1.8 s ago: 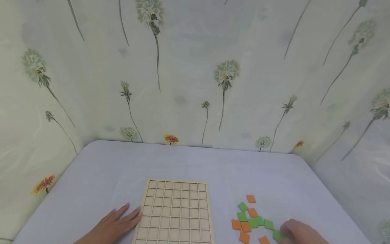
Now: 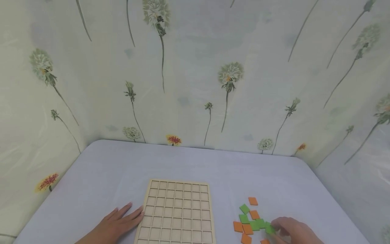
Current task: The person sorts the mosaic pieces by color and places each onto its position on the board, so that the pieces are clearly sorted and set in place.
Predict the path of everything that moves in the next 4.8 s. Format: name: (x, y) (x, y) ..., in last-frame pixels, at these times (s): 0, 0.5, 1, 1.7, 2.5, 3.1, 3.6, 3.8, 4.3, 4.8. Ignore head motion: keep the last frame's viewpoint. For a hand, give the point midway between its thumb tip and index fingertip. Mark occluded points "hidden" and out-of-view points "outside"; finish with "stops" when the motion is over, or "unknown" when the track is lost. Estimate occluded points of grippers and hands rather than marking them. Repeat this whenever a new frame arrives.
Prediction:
green square mosaic tile: (271, 230) (267, 227) (261, 225) (253, 221) (238, 216) (224, 213) (213, 210) (209, 209) (199, 207) (189, 206)
right hand: (271, 230) (268, 228) (266, 225) (257, 221) (245, 217) (232, 212) (220, 208) (216, 206) (207, 205) (197, 204)

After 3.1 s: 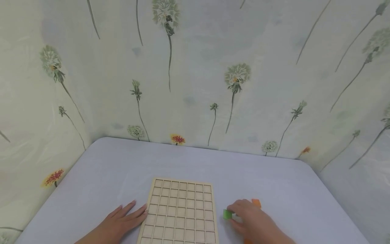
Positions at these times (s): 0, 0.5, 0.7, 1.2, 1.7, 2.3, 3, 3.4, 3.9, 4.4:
green square mosaic tile: (227, 214) (216, 211) (212, 209) (202, 207) (192, 206) (175, 202) (164, 196) (159, 192) (154, 196) (153, 197)
right hand: (235, 214) (224, 209) (219, 207) (210, 206) (200, 204) (184, 200) (174, 193) (170, 189) (166, 192) (165, 194)

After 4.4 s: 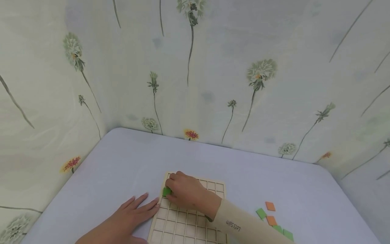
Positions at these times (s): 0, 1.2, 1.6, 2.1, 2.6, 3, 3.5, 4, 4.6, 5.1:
right hand: (178, 190) (179, 192) (179, 193) (178, 190) (180, 194) (184, 195) (193, 197) (201, 203) (219, 203) (233, 203)

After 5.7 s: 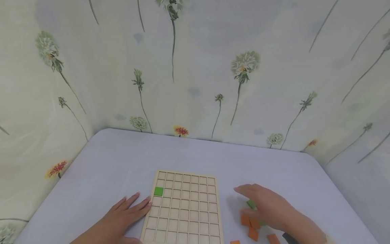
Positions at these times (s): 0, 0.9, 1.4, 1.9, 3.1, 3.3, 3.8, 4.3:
right hand: (243, 200) (258, 203) (258, 203) (258, 203) (260, 202) (260, 202) stops

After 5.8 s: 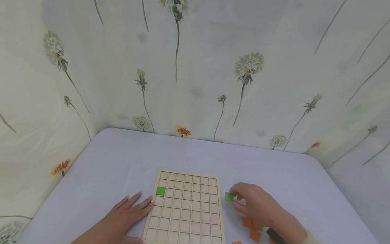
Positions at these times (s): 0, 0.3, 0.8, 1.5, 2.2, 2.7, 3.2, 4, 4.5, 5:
green square mosaic tile: (229, 197) (223, 195) (213, 195) (200, 197) (193, 199) (188, 199) (182, 198) (175, 196) (172, 194) (171, 192)
right hand: (237, 197) (232, 195) (222, 194) (209, 196) (202, 198) (197, 198) (191, 197) (186, 195) (183, 193) (181, 191)

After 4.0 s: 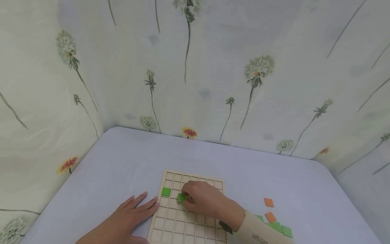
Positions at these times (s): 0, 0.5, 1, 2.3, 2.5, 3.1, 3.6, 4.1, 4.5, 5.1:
green square mosaic tile: (182, 198) (179, 196) (177, 194) stops
right hand: (192, 197) (189, 195) (187, 192) (186, 192) (188, 192) (197, 195) (208, 200) (222, 205) (235, 209) (263, 214)

